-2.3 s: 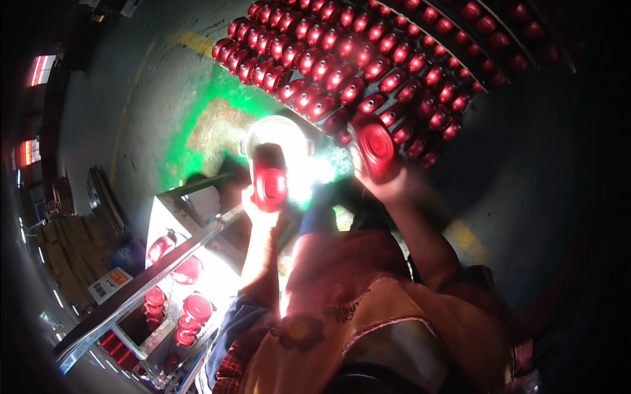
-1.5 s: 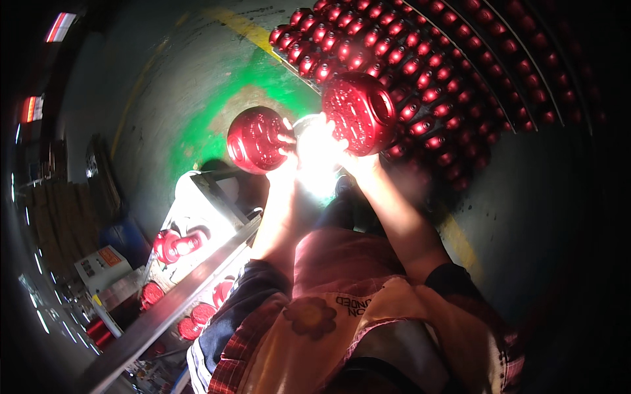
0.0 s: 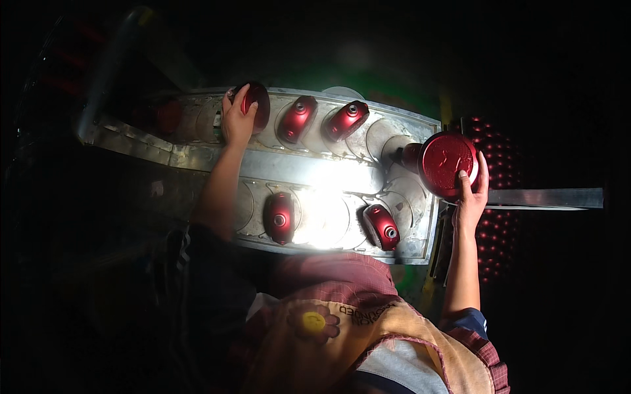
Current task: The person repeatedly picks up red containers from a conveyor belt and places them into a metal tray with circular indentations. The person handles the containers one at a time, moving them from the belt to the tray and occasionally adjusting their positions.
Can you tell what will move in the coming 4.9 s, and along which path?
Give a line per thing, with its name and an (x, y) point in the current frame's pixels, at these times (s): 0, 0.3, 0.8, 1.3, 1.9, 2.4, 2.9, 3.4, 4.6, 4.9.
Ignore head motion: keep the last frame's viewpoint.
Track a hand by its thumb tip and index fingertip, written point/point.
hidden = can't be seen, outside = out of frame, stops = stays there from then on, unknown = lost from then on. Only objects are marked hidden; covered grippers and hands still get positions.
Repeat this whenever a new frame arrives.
round flat red bottle: (249, 106) (246, 109) (245, 195) (302, 197) (451, 214) stops
round flat red bottle: (449, 165) (407, 135) (384, 124) (403, 138) (403, 138) (403, 138) (403, 138) (403, 138) hidden hidden
left hand: (254, 105)/(246, 86) (254, 113)/(248, 95) (250, 216)/(237, 200) (310, 235)/(312, 223) (202, 326)/(182, 326) (252, 360)/(218, 353) (327, 356)/(313, 355) (466, 283)/(464, 279) (478, 243)/(486, 240) (482, 242)/(486, 239)
right hand: (463, 172)/(479, 154) (414, 142)/(430, 116) (376, 132)/(384, 107) (410, 162)/(414, 138) (446, 246)/(439, 232) (486, 280)/(480, 268) (493, 283)/(489, 273) (510, 272)/(508, 264) (481, 243)/(483, 244) (479, 251)/(484, 252)

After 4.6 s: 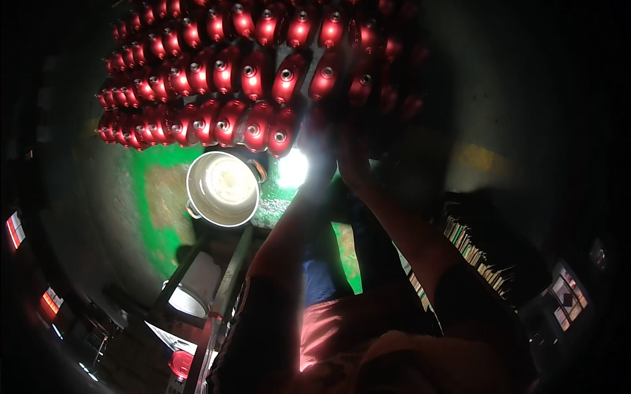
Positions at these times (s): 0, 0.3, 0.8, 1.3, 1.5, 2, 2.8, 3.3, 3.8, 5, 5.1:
round flat red bottle: (315, 126) (317, 128) (239, 273) (181, 283) (172, 280) (180, 282) outside (212, 378) outside hidden hidden
round flat red bottle: (350, 133) (360, 141) (342, 206) (208, 278) (194, 278) (213, 309) (330, 353) (210, 382) (197, 361) hidden hidden
left hand: (332, 154)/(331, 124) (332, 143)/(329, 124) (217, 288)/(208, 255) (181, 275)/(184, 252) (181, 273)/(184, 250) (194, 278)/(198, 254) outside (210, 372)/(202, 377) (233, 392)/outside (308, 237)/(302, 217) (309, 219)/(304, 197)
right hand: (335, 143)/(342, 125) (355, 148)/(365, 128) (369, 187)/(358, 169) (195, 262)/(189, 265) (182, 264)/(178, 261) (200, 293)/(188, 285) (323, 356)/(298, 351) (206, 384)/(194, 382) (201, 363)/(188, 361) (419, 217)/(421, 199) (421, 209)/(423, 191)

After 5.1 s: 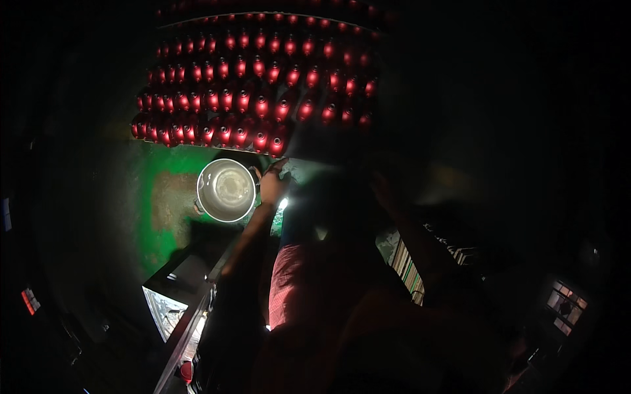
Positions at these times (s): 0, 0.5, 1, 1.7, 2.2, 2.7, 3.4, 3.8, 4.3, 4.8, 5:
round flat red bottle: (306, 108) (311, 101) (294, 131) (199, 227) (196, 231) (209, 225) (311, 139) (312, 146) stops
round flat red bottle: (365, 119) (368, 124) (383, 138) (237, 214) (230, 222) (268, 202) (356, 155) (351, 154) stops
round flat red bottle: (329, 112) (329, 112) (329, 112) (329, 112) (329, 112) (329, 112) (329, 112) (329, 112) (323, 102) (222, 202) (198, 221)
round flat red bottle: (347, 115) (347, 115) (347, 115) (347, 115) (347, 115) (347, 115) (347, 115) (347, 115) (351, 113) (287, 176) (241, 206)
left hand: (287, 178)/(285, 163) (312, 117)/(315, 104) (286, 147)/(273, 138) (206, 224)/(212, 213) (206, 230)/(212, 218) (206, 220)/(212, 209) (316, 154)/(317, 143) (329, 138)/(333, 122) (327, 116)/(329, 99) (212, 193)/(221, 181) (194, 212)/(201, 198)
right hand: (368, 183)/(369, 173) (358, 129)/(367, 116) (390, 141)/(395, 129) (235, 197)/(225, 198) (224, 206)/(214, 207) (270, 189)/(262, 185) (346, 163)/(351, 150) (345, 136)/(348, 120) (352, 123)/(355, 107) (302, 163)/(292, 157) (244, 192)/(234, 191)

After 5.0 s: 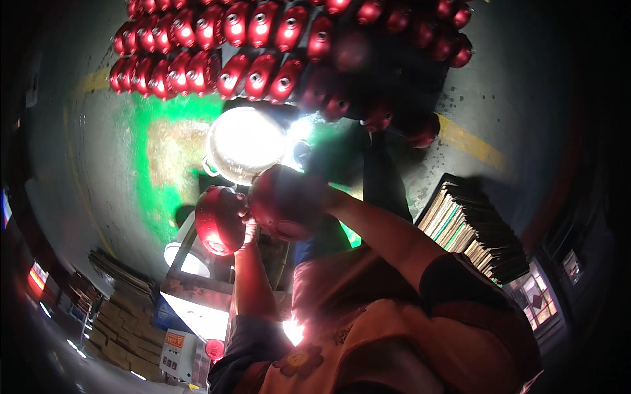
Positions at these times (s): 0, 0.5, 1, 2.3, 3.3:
round flat red bottle: (222, 220) (205, 229) (239, 210) (416, 81) (416, 81)
round flat red bottle: (287, 202) (248, 228) (347, 182) (443, 94) (443, 94)
round flat red bottle: (315, 91) (315, 91) (315, 91) (328, 84) (260, 186)
round flat red bottle: (338, 101) (338, 101) (338, 101) (338, 101) (332, 121)
left hand: (215, 208)/(223, 187) (207, 217)/(215, 199) (234, 193)/(249, 174) (335, 111)/(339, 97) (244, 200)/(236, 181)
right hand: (290, 181)/(273, 175) (240, 203)/(228, 205) (368, 157)/(346, 147) (399, 117)/(403, 95) (349, 132)/(357, 103)

